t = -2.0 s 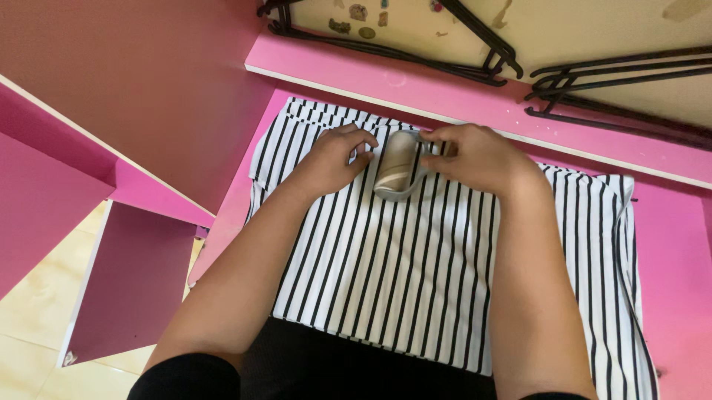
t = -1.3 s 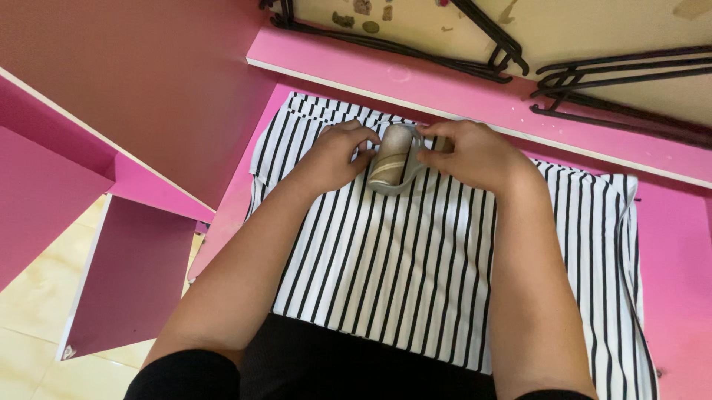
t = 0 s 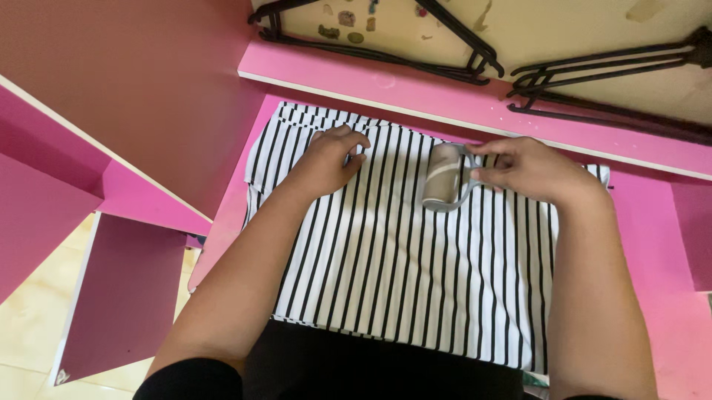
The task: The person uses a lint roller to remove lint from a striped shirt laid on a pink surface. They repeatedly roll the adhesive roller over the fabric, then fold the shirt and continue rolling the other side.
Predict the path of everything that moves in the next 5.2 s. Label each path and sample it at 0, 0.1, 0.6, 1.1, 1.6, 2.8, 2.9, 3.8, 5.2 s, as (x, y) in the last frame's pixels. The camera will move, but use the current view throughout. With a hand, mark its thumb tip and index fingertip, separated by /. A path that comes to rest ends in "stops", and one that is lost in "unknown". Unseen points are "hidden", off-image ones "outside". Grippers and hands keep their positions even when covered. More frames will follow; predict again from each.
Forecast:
grey lint roller: (449, 177) (460, 181) (456, 184) (486, 192) (531, 202) (566, 210) (553, 208) (599, 222) (293, 171)
left hand: (360, 160)/(367, 149) (362, 162)/(367, 151) (372, 173)/(371, 150) (450, 205)/(459, 176) (462, 215)/(470, 183) (469, 240)/(478, 203) (468, 240)/(477, 203) (465, 242)/(475, 206) (274, 216)/(265, 185)
right hand: (473, 179)/(469, 153) (483, 183)/(478, 159) (486, 191)/(480, 167) (512, 197)/(511, 170) (548, 204)/(559, 178) (587, 215)/(590, 188) (577, 213)/(580, 185) (627, 221)/(629, 192) (303, 190)/(313, 138)

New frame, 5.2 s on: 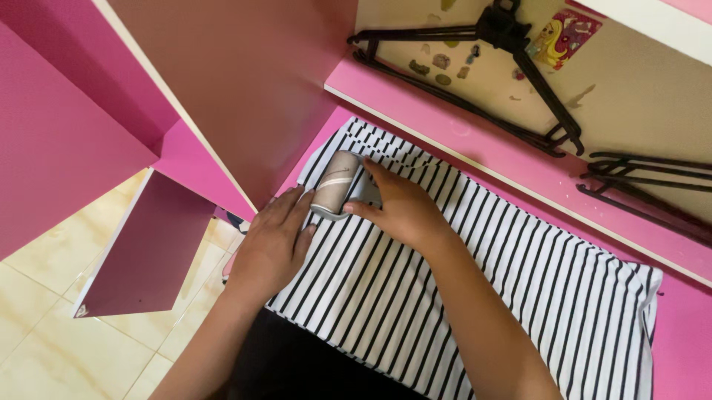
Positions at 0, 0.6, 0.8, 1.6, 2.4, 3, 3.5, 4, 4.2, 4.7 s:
grey lint roller: (342, 186) (353, 186) (381, 199) (408, 205) (384, 192) (399, 198) (412, 204) (417, 210) (451, 226) (440, 219)
left hand: (311, 227)/(311, 193) (315, 226)/(314, 195) (315, 226)/(312, 195) (355, 221)/(356, 188) (348, 220)/(352, 190) (350, 219)/(356, 192) stops
right hand: (347, 208)/(370, 157) (355, 209)/(377, 158) (384, 221)/(396, 171) (413, 214)/(427, 175) (389, 205)/(410, 174) (400, 208)/(422, 180) (422, 214)/(439, 180) (429, 220)/(443, 186) (463, 236)/(478, 199) (453, 230)/(468, 197)

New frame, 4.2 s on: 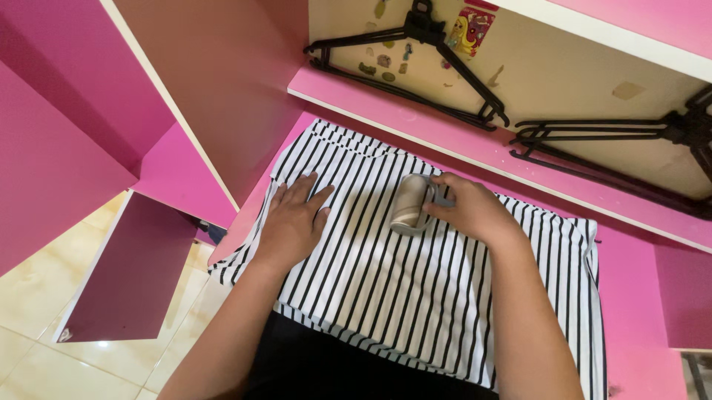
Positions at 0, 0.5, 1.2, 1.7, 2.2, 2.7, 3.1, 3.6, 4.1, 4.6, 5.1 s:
grey lint roller: (414, 204) (404, 200) (427, 211) (455, 223) (483, 236) (490, 239) (497, 239) (560, 268) (602, 289) (450, 231) (296, 184)
left hand: (325, 209)/(329, 188) (325, 209)/(329, 187) (327, 208)/(331, 185) (332, 211)/(332, 186) (328, 209)/(336, 185) (461, 231)/(469, 204) (465, 237)/(474, 211) (466, 236)/(474, 211) (464, 234)/(473, 210) (345, 207)/(342, 179) (268, 223)/(268, 200)
right hand: (424, 211)/(433, 179) (416, 207)/(425, 179) (442, 221)/(451, 193) (468, 232)/(475, 204) (497, 241)/(501, 215) (505, 244)/(509, 219) (514, 244)/(519, 221) (579, 271)/(586, 249) (623, 289)/(632, 274) (473, 256)/(474, 208) (312, 198)/(315, 174)

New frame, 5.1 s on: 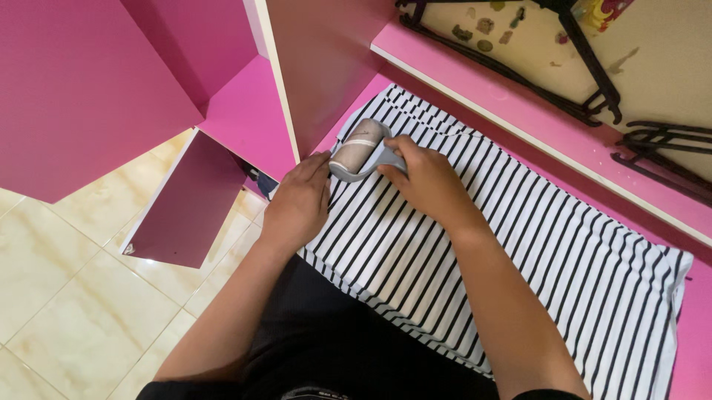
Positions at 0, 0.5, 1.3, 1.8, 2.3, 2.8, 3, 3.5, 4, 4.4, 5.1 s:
grey lint roller: (363, 150) (387, 163) (414, 178) (432, 191) (419, 182) (413, 176) (438, 191) (423, 179) (429, 180) (455, 198) (471, 213)
left hand: (327, 185)/(330, 162) (341, 189)/(327, 156) (342, 192)/(345, 164) (373, 198)/(372, 165) (372, 197)/(378, 166) (377, 198)/(379, 166) (377, 197)/(378, 166) (380, 200)/(378, 167) (385, 204)/(387, 170) (384, 207)/(386, 175) (380, 207)/(383, 176)
right hand: (377, 168)/(385, 142) (403, 178)/(405, 153) (428, 188)/(439, 173) (447, 204)/(455, 170) (430, 196)/(438, 158) (425, 191)/(432, 147) (453, 201)/(458, 163) (439, 191)/(440, 150) (445, 191)/(449, 152) (472, 211)/(478, 169) (489, 229)/(496, 186)

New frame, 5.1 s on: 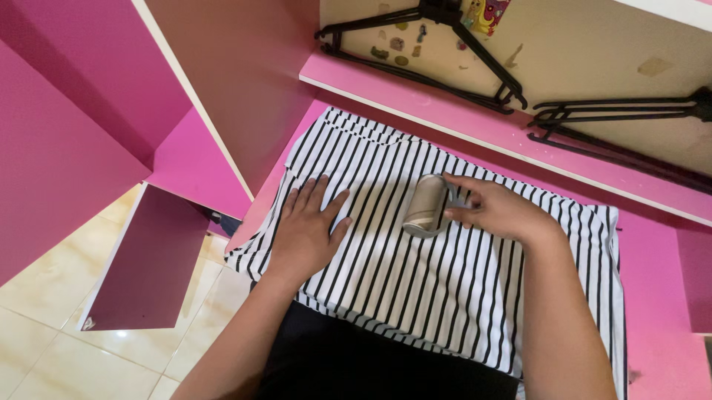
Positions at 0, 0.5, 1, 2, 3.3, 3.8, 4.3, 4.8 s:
grey lint roller: (429, 206) (414, 200) (447, 213) (486, 228) (500, 229) (521, 236) (495, 226) (553, 251)
left hand: (347, 219)/(344, 190) (348, 219)/(344, 191) (378, 230)/(386, 207) (414, 244)/(413, 211) (412, 243)/(413, 210) (411, 243)/(410, 210) (471, 267)/(466, 225) (468, 268)/(466, 226)
right hand: (447, 216)/(445, 177) (430, 212)/(431, 176) (465, 228)/(464, 190) (501, 239)/(501, 206) (514, 237)/(513, 203) (535, 241)/(532, 209) (515, 237)/(512, 202) (571, 262)/(566, 224)

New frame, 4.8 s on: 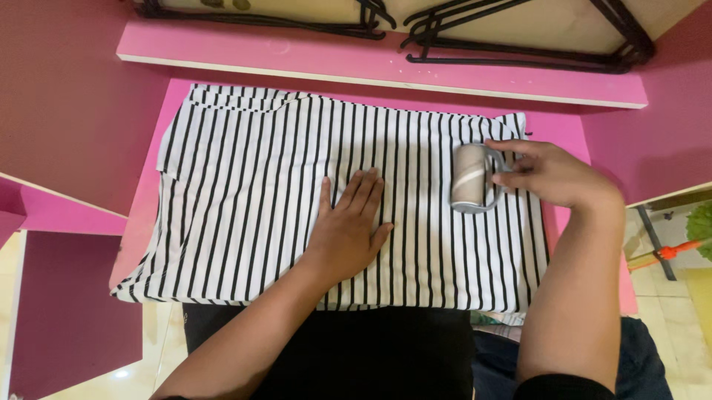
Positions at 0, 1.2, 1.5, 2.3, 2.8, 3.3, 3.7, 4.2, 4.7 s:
grey lint roller: (475, 178) (465, 165) (290, 182) (164, 203) (194, 203) (217, 205) (208, 204) (213, 200) (254, 197)
left hand: (390, 225)/(379, 180) (234, 235)/(225, 206) (156, 266)/(148, 245) (162, 265)/(133, 244) (165, 263)/(136, 232) (196, 257)/(173, 219) stops
right hand: (492, 184)/(483, 144) (489, 172)/(489, 130) (324, 198)/(303, 138) (201, 213)/(187, 195) (223, 208)/(214, 192) (247, 210)/(238, 193) (235, 209)/(228, 193) (240, 207)/(234, 190) (277, 201)/(268, 186)

